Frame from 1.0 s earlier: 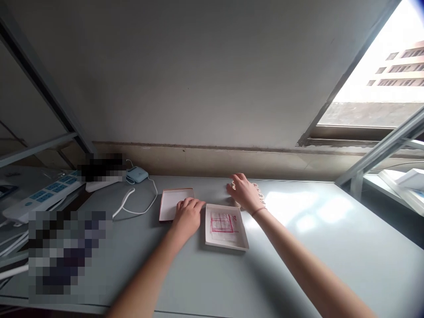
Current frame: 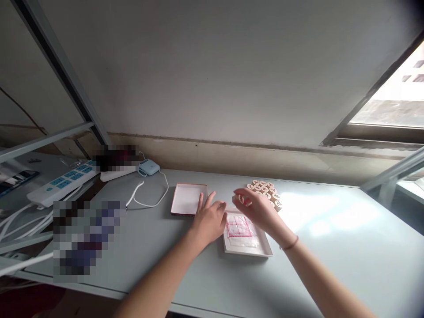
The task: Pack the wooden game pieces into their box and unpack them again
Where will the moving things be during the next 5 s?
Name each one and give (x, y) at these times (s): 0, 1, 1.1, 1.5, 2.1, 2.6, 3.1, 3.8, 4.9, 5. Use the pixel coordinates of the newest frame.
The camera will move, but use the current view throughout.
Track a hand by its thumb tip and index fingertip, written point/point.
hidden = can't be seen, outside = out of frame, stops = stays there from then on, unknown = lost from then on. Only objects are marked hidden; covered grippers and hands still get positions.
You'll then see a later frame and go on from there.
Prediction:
stack of round wooden chess pieces: (237, 201) (230, 217) stops
stack of round wooden chess pieces: (256, 183) (256, 183) (256, 183) (255, 182) (253, 182) (253, 174) (247, 213) (235, 217) stops
left hand: (224, 214)/(228, 207) (226, 219)/(230, 208) (226, 220)/(230, 208) (231, 217)/(234, 209) (226, 216)/(231, 216) (231, 220)/(233, 211) (245, 220)/(249, 209) (235, 222)/(236, 215) (235, 221)/(239, 218) (235, 221)/(237, 219)
right hand: (234, 198)/(232, 195) (235, 217)/(228, 213) (235, 219)/(226, 216) (249, 194)/(244, 192) (254, 184)/(252, 181) (251, 177)/(250, 171) (249, 212)/(245, 206) (244, 222)/(240, 218) (245, 215)/(242, 219) (246, 215)/(241, 215)

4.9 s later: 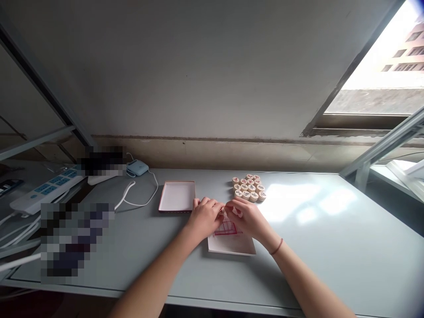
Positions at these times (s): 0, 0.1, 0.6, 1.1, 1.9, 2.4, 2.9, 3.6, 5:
stack of round wooden chess pieces: (249, 177) (249, 177) (249, 177) (245, 176) (227, 196) (237, 213) (232, 213) (233, 209) (233, 209)
stack of round wooden chess pieces: (256, 178) (256, 178) (256, 178) (256, 178) (256, 178) (256, 178) (256, 178) (254, 178) (242, 206)
left hand: (220, 214)/(224, 211) (220, 214)/(223, 212) (219, 215)/(224, 212) (220, 216)/(223, 212) (229, 207)/(225, 188) (231, 217)/(232, 217) (224, 218)/(227, 212) (223, 218)/(226, 212) (236, 214)/(238, 212)
right hand: (228, 208)/(225, 212) (229, 207)/(225, 208) (243, 192)/(240, 188) (245, 175)/(245, 175) (226, 193)/(226, 191) (241, 199)/(241, 196) (235, 219)/(232, 221) (248, 177)/(248, 177) (246, 194)/(244, 192)

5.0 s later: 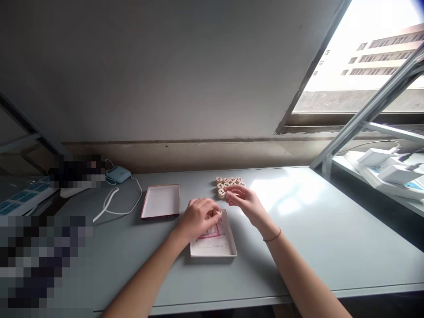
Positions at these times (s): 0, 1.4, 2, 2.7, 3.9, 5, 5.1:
stack of round wooden chess pieces: (219, 180) (219, 180) (218, 182) (214, 198) (203, 218) stops
stack of round wooden chess pieces: (227, 181) (227, 181) (227, 181) (227, 181) (227, 181) (207, 195) (208, 198)
left hand: (218, 214)/(220, 212) (197, 216)/(204, 212) (203, 215)/(205, 207) (208, 220)/(209, 220) (198, 208)/(203, 211) (207, 204)/(209, 191) (211, 206)/(214, 195)
right hand: (225, 193)/(225, 191) (220, 202)/(219, 199) (217, 181)/(215, 179) (214, 196)/(216, 199) (208, 224)/(204, 225) (205, 194)/(206, 193) (208, 199)/(209, 198)

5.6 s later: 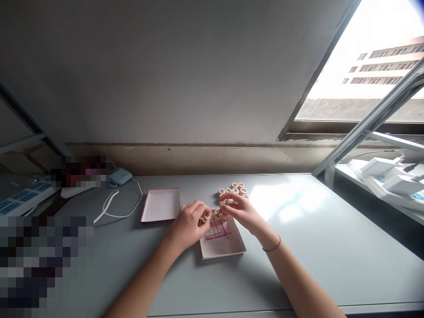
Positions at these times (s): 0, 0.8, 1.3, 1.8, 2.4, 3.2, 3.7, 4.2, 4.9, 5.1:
stack of round wooden chess pieces: (207, 216) (213, 225) stops
stack of round wooden chess pieces: (234, 186) (234, 186) (234, 186) (232, 182) (228, 178) (224, 223) (222, 223) stops
left hand: (205, 219)/(210, 217) (213, 232)/(213, 210) (210, 231)/(213, 210) (214, 234)/(213, 203) (216, 227)/(214, 200) (220, 227)/(226, 226) (215, 230)/(216, 209) (217, 233)/(217, 210) (212, 231)/(215, 210) (215, 230)/(216, 209)
right hand: (219, 205)/(220, 202) (215, 231)/(213, 231) (215, 226)/(215, 228) (231, 183)/(232, 180) (225, 179)/(225, 177) (234, 204)/(231, 200) (226, 227)/(226, 227) (227, 227)/(223, 223) (239, 184)/(241, 186) (238, 181)/(240, 183)

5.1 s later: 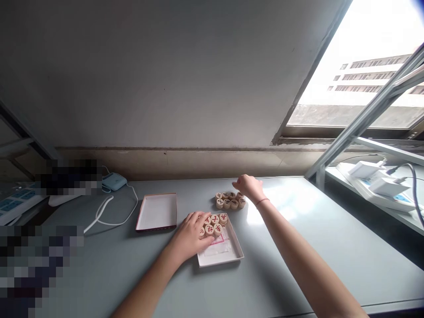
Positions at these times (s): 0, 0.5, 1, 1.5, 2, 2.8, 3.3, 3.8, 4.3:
stack of round wooden chess pieces: (236, 185) (221, 213) (227, 227) (229, 218) (227, 220) (228, 224) stops
left hand: (213, 236)/(214, 215) (223, 216)/(225, 207) (231, 236)/(230, 231) (227, 234)/(226, 234) (227, 235)/(225, 235) (228, 234)/(226, 235) (216, 239)/(214, 217) (202, 235)/(206, 218) (206, 236)/(207, 215)
right hand: (235, 186)/(237, 188) (221, 212)/(219, 205) (239, 196)/(237, 197) (228, 217)/(229, 212) (227, 218)/(227, 213) (236, 225)/(229, 226) (232, 235)/(232, 235) (234, 233)/(233, 233) (223, 200)/(222, 199)

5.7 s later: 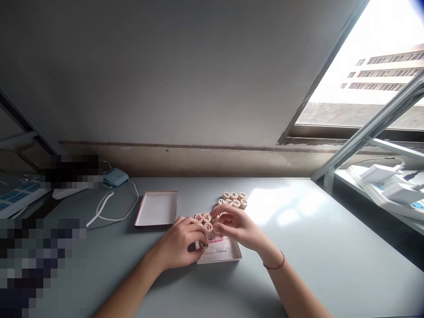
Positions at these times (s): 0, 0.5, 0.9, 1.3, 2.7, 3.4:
stack of round wooden chess pieces: (227, 195) (227, 195) (227, 195) (227, 195) (207, 224) (211, 239)
left hand: (202, 247)/(207, 246) (199, 239)/(204, 240) (190, 223)/(198, 224) (194, 225)/(202, 226) (206, 229)/(209, 219) (210, 244)/(212, 229)
right hand: (214, 225)/(213, 220) (215, 242)/(206, 237) (207, 245)/(203, 251) (205, 243)/(201, 245) (206, 221)/(208, 219) (218, 241)/(218, 241)

